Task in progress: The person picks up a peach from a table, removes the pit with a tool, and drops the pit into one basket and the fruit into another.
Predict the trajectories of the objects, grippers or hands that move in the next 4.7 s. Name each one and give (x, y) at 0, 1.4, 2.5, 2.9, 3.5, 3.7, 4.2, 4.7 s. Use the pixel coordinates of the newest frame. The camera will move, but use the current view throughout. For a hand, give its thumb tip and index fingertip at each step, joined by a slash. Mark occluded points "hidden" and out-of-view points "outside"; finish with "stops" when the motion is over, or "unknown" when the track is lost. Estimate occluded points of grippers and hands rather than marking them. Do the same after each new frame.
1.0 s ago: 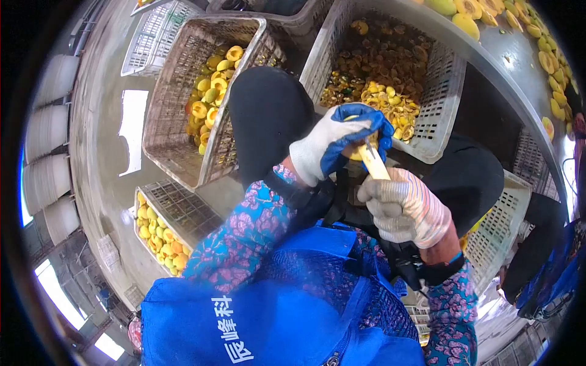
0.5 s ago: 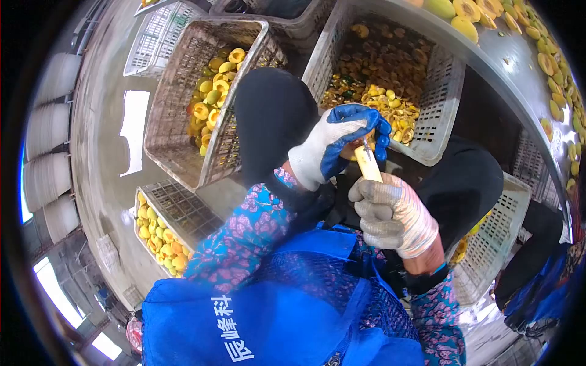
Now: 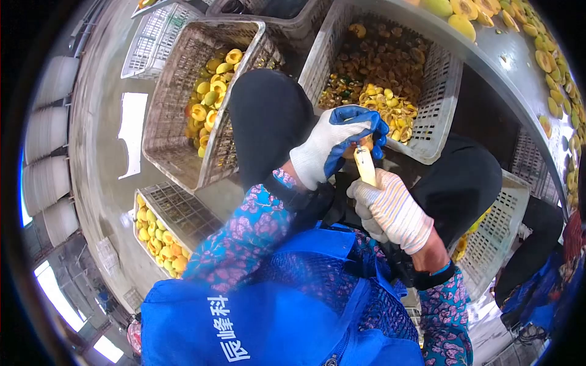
cream-handled pitting knife: (364, 165) (378, 178) (416, 172) (434, 117) (451, 120) (454, 126) (463, 134) (382, 122)
orange-yellow peach half: (358, 146) (365, 158) (398, 137) (355, 54) hidden hidden hidden hidden
yellow peach half: (461, 27) (461, 27) (461, 27) (461, 27) (461, 27) (465, 24) (478, 10) (365, 88)
left hand: (372, 116)/(382, 127) (389, 141)/(400, 151) (416, 160)/(420, 155) (378, 47)/(376, 52) (460, 21)/outside (484, 45)/(475, 30) outside (341, 48)/(378, 55)
right hand: (354, 190)/(354, 193) (381, 200)/(373, 210) (430, 196)/(425, 211) (431, 136)/(426, 144) (438, 132)/(440, 146) (443, 139)/(442, 148) (454, 141)/(448, 143) (373, 144)/(388, 130)

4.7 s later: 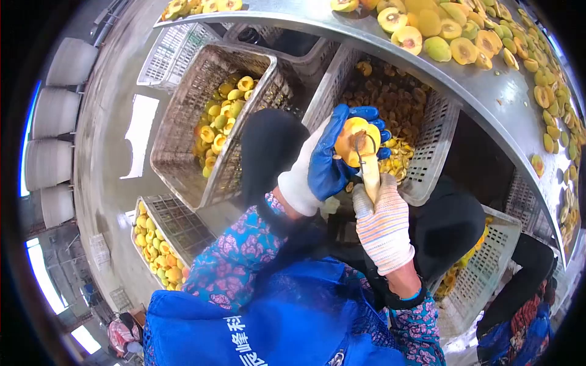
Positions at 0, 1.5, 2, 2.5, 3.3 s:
cream-handled pitting knife: (370, 172) (354, 170) (354, 174) (357, 194) (360, 191)
yellow peach half: (357, 142) (350, 147) (348, 150) (356, 172) (358, 174)
left hand: (339, 106)/(372, 112) (338, 125)/(357, 119) (349, 136)/(358, 126) (373, 155)/(379, 164) (376, 148)/(385, 163)
right hand: (360, 191)/(375, 179) (342, 190)/(357, 178) (342, 188)/(349, 182) (358, 214)/(345, 220) (370, 206)/(360, 214)

